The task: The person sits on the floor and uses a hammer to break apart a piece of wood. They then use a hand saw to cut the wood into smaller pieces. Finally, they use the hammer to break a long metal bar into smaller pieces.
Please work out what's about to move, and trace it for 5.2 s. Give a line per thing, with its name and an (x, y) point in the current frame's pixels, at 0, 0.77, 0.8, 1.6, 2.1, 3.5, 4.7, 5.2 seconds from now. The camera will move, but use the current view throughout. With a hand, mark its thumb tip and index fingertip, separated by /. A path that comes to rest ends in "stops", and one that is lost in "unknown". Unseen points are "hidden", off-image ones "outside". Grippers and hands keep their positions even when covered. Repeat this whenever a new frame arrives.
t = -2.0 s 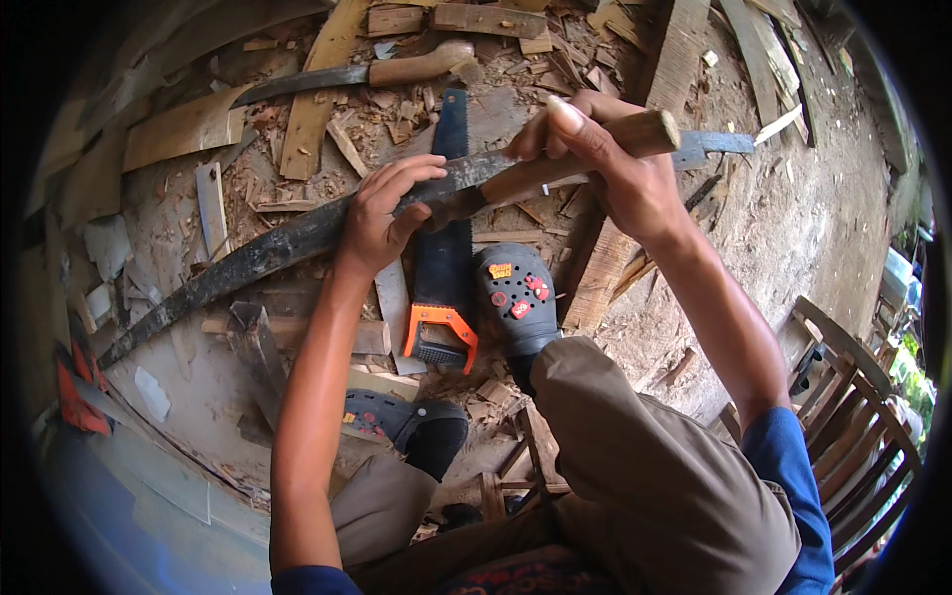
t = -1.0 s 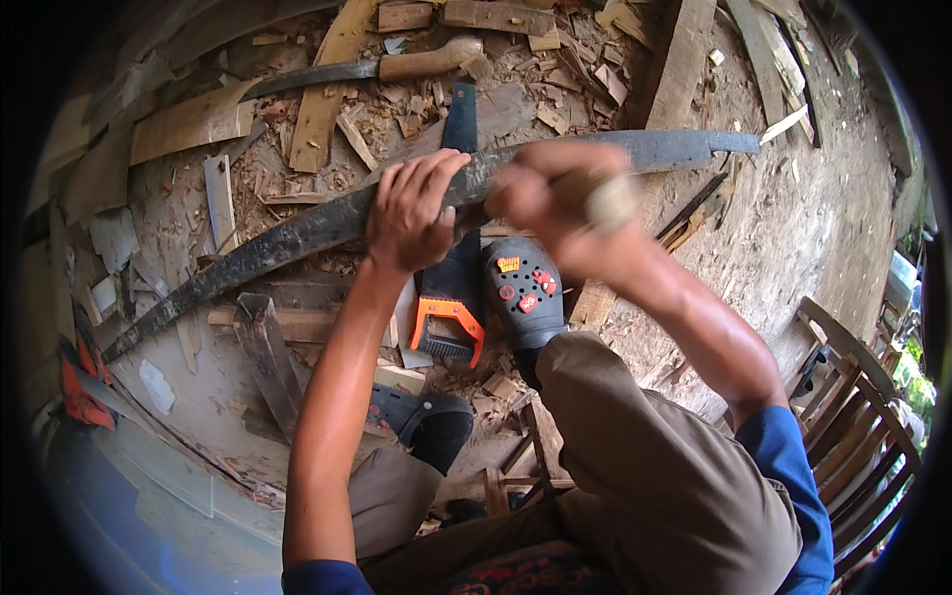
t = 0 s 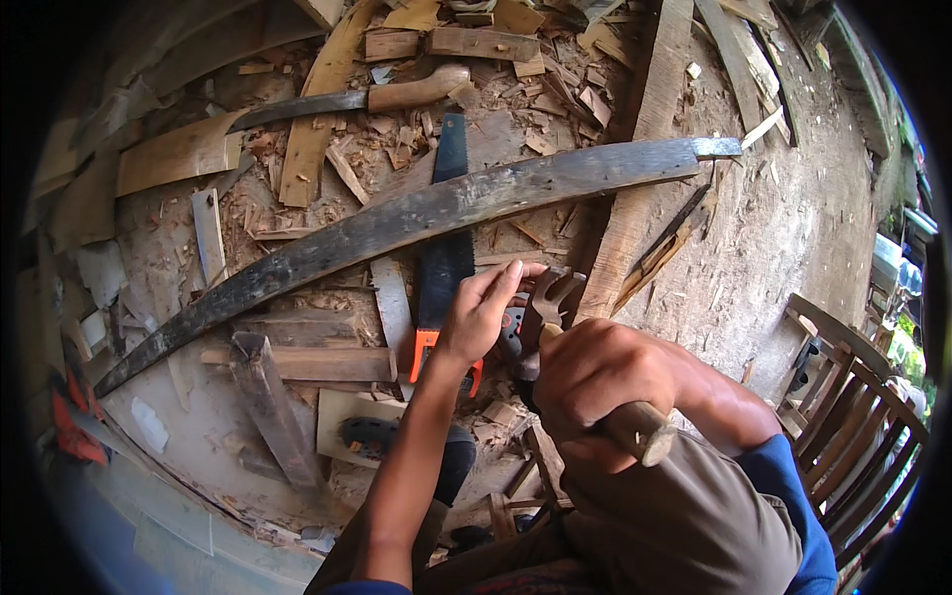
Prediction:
claw hammer with wooden handle: (583, 372) (593, 349) (592, 346) (569, 174) (551, 182) (607, 167) (552, 157) (585, 160)
long curved dark wooden plank: (412, 216) (412, 216) (412, 216) (388, 235) (347, 258) (347, 260) (358, 256) (366, 251)
left hand: (518, 268)/(538, 269) (427, 275)/(441, 290) (420, 260)/(432, 277) (406, 192)/(400, 203) (414, 189)/(405, 205) (409, 190)/(403, 209) stops
right hand: (572, 459)/(599, 418) (754, 379)/(645, 365) (736, 384)/(639, 365) (500, 152)/(560, 190) (479, 122)/(545, 175) (563, 172)/(598, 190) (514, 173)/(544, 165) (537, 174)/(557, 168)

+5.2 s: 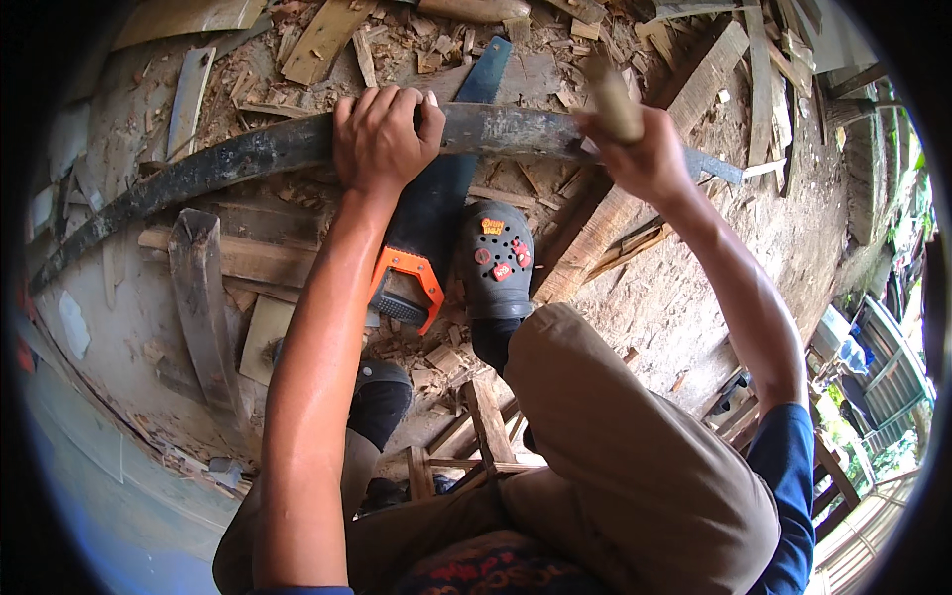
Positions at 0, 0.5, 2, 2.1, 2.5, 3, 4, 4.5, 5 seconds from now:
claw hammer with wooden handle: (620, 126) (608, 133) (704, 171) (701, 165) (597, 177) (676, 154) (584, 170) (577, 174) (666, 139)
long curved dark wooden plank: (379, 132) (379, 133) (383, 134) (384, 131) (392, 133) (404, 132) (424, 127) stops
right hand: (573, 121)/(587, 125) (558, 130)/(573, 116) (721, 133)/(718, 171) (694, 131)/(694, 167) (539, 182)/(542, 163) (717, 122)/(712, 153) (530, 169)/(548, 151) (524, 195)/(533, 173) (665, 109)/(656, 126)

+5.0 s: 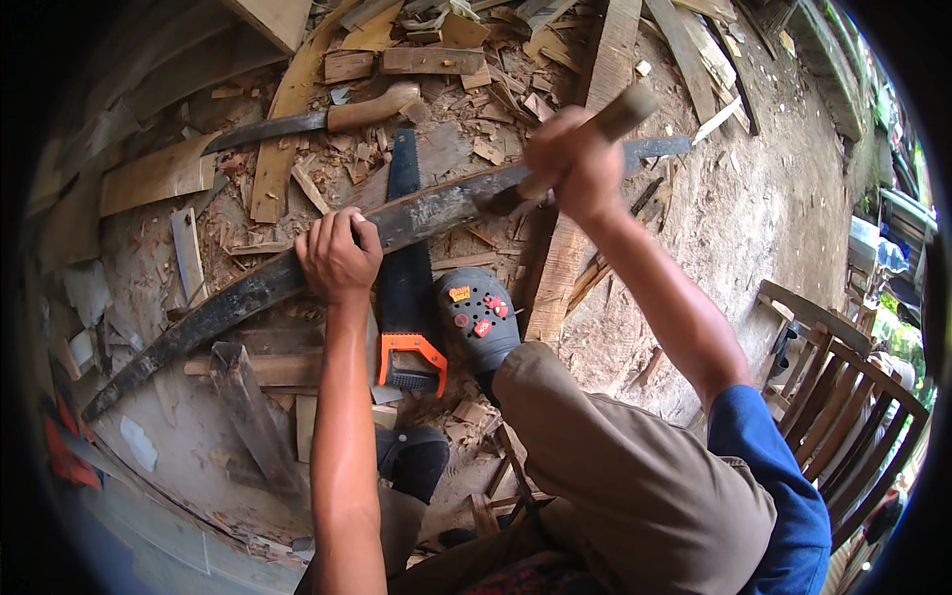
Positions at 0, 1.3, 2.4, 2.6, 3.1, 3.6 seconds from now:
claw hammer with wooden handle: (562, 161) (523, 220) (531, 208) (504, 213) (524, 195) (589, 185)
long curved dark wooden plank: (376, 231) (362, 234) (340, 246) (340, 245) (343, 246) (352, 241)
right hand: (549, 132)/(549, 153) (469, 242)/(497, 233) (478, 227)/(477, 207) (461, 244)/(453, 224) (502, 227)/(509, 211) (559, 153)/(579, 183)

